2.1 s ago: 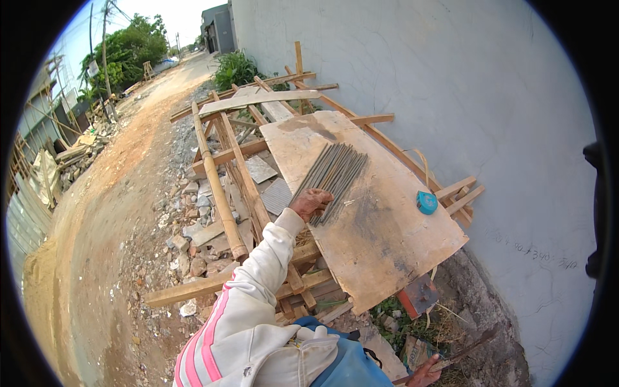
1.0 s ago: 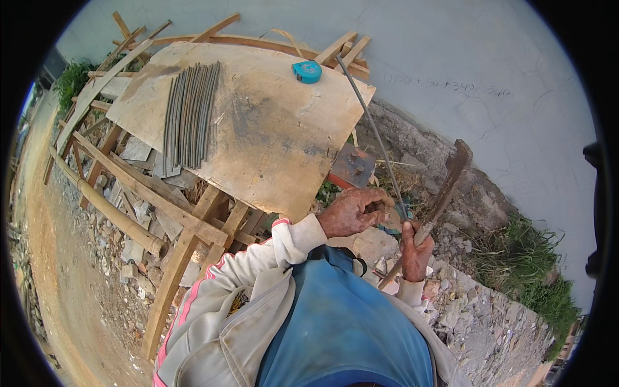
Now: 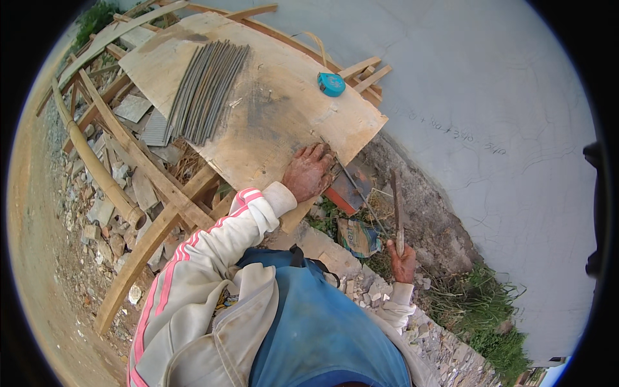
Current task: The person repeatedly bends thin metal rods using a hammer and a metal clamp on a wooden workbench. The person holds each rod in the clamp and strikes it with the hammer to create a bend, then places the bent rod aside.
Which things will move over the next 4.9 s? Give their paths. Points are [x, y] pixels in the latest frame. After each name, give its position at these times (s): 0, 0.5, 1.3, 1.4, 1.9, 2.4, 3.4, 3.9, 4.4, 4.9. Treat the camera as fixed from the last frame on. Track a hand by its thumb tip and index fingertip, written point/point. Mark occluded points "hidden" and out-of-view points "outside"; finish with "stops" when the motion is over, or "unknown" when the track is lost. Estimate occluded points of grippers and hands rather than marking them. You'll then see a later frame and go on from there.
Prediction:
long rusty rebar bending tool: [399, 223] [401, 213] [399, 214] [397, 211] [403, 218] [406, 206] [405, 200] [405, 200] [410, 207] [394, 251]
left hand: [328, 174]/[332, 153] [332, 173]/[332, 153] [336, 174]/[330, 148] [337, 176]/[329, 147] [344, 173]/[324, 143] stops
right hand: [388, 242]/[389, 248] [390, 232]/[393, 242] [386, 233]/[385, 243] [384, 233]/[384, 241] [402, 244]/[407, 247] [407, 213]/[416, 210] [403, 206]/[415, 201] [403, 206]/[413, 203] [402, 211]/[414, 208] [384, 248]/[393, 262]

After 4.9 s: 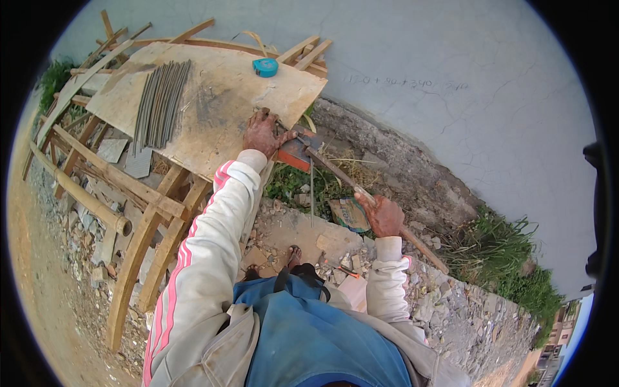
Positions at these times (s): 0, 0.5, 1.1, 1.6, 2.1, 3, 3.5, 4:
long rusty rebar bending tool: [369, 198] [364, 197] [371, 212] [367, 224] [376, 220] [369, 225] [358, 237] [342, 245]
left hand: [294, 136]/[275, 116] [285, 132]/[271, 115] [296, 136]/[280, 116] [294, 169]/[279, 154] [301, 220]/[288, 220] [290, 215]/[283, 207] [275, 208]/[271, 189] [264, 199]/[264, 182]
right hand: [356, 197]/[373, 211] [401, 241]/[413, 243] [415, 281]/[422, 287] [400, 297]/[408, 301] [411, 292]/[420, 294] [401, 301]/[409, 306] [377, 318]/[384, 326] [347, 330]/[354, 340]

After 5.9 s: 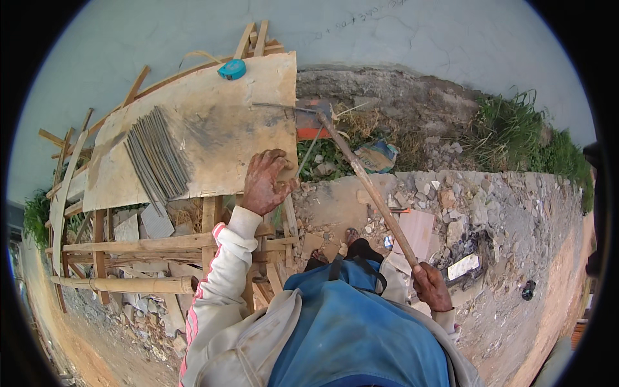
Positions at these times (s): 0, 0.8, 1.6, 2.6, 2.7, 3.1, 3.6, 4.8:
thin steel rod: [320, 119] [314, 107] [295, 102] [300, 114] stops
long rusty rebar bending tool: [373, 193] [359, 144] [341, 90] [342, 99] [342, 100] [349, 100] [343, 103] [375, 102]
left hand: [292, 181]/[287, 165] [316, 152]/[307, 149] [303, 146]/[300, 158] [293, 164]/[280, 175] [294, 163]/[281, 175] [289, 166]/[276, 176] [294, 151]/[282, 158] [292, 131]/[288, 129]
right hand: [414, 267]/[414, 282] [381, 176]/[390, 178] [353, 112]/[351, 117] [361, 128]/[364, 130] [362, 129]/[364, 131] [364, 131]/[367, 134] [358, 127]/[360, 129] [390, 102]/[398, 104]

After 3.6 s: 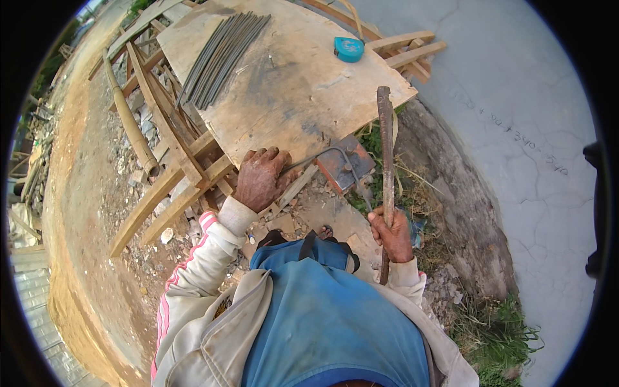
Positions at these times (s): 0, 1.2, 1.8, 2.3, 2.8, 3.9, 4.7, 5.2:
thin steel rod: [338, 149] [339, 148] [339, 146] [341, 148] [342, 147] [356, 148] [360, 147] [350, 149]
long rusty rebar bending tool: [389, 182] [418, 213] [428, 184] [423, 197] [429, 200] [377, 259] [392, 265] [384, 262]
left hand: [298, 170]/[285, 164] [321, 153]/[321, 148] [321, 154]/[324, 145] [324, 150]/[323, 146] [325, 149]/[326, 143] [337, 143]/[339, 139] [337, 141]/[342, 134] [333, 192]/[329, 143]
right hand: [371, 214]/[372, 217] [425, 229]/[434, 237] [430, 192]/[446, 191] [423, 206]/[437, 204] [426, 208]/[441, 207] [371, 261]/[380, 274] [384, 346]/[383, 358] [380, 344]/[382, 355]

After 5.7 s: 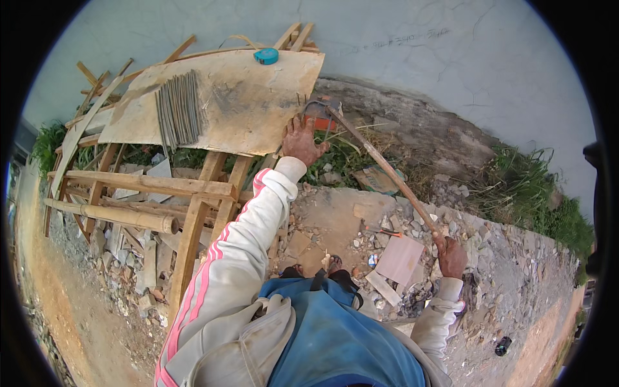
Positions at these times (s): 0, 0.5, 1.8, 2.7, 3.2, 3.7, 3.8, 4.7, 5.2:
thin steel rod: [317, 103] [321, 102] [319, 100] [322, 102] [320, 103] [316, 102] [318, 102] [317, 73] [298, 97]
long rusty rebar bending tool: [390, 170] [390, 178] [372, 184] [376, 187] [378, 184] [391, 140] [404, 117] [355, 76] [325, 70]
left hand: [327, 144]/[310, 118] [325, 143]/[319, 139] [317, 139]/[307, 138] [320, 138]/[316, 134] [320, 134]/[314, 132] [304, 123]/[298, 122] [316, 128]/[309, 126] [313, 101]/[316, 99] [289, 108]/[286, 113]
right hand: [434, 233]/[443, 245] [425, 246]/[435, 262] [397, 253]/[405, 259] [393, 260]/[400, 271] [397, 256]/[403, 266] [395, 228]/[398, 236] [398, 209]/[400, 217] [362, 133]/[352, 134] [350, 122]/[350, 127]

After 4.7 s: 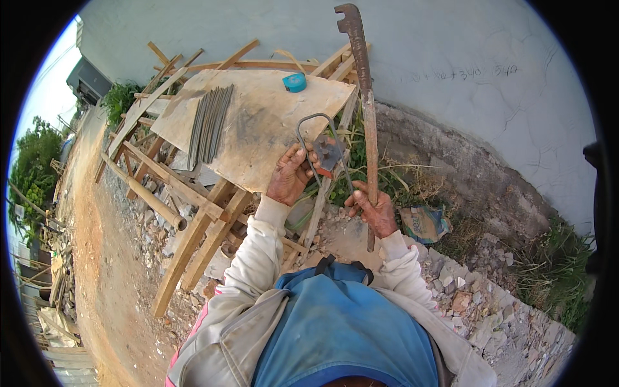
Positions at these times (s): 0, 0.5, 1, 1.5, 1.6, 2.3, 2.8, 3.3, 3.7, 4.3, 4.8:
thin steel rod: [317, 116] [307, 136] [308, 143] [311, 144] [312, 144] [313, 145] [313, 145] [313, 145] [313, 146] [319, 144] [322, 143]
long rusty rebar bending tool: [369, 121] [342, 108] [336, 110] [339, 114] [339, 113] [401, 173] [420, 173] [416, 155] [417, 160] [421, 203] [416, 213]
left hand: [300, 150]/[309, 147] [295, 146]/[296, 150] [296, 155]/[294, 152] [298, 156]/[298, 150] [299, 156]/[298, 151] [301, 157]/[300, 152] [302, 157]/[301, 154] [302, 158]/[300, 153] [302, 157]/[301, 154] [306, 155]/[305, 150] [322, 164]/[308, 150]
right hand: [359, 191]/[354, 187] [357, 172]/[360, 177] [358, 173]/[361, 178] [356, 178]/[357, 183] [355, 178]/[357, 183] [431, 210]/[439, 213] [457, 182]/[464, 179] [445, 142]/[459, 144] [448, 154]/[459, 155] [455, 230]/[462, 231] [436, 244]/[454, 249]

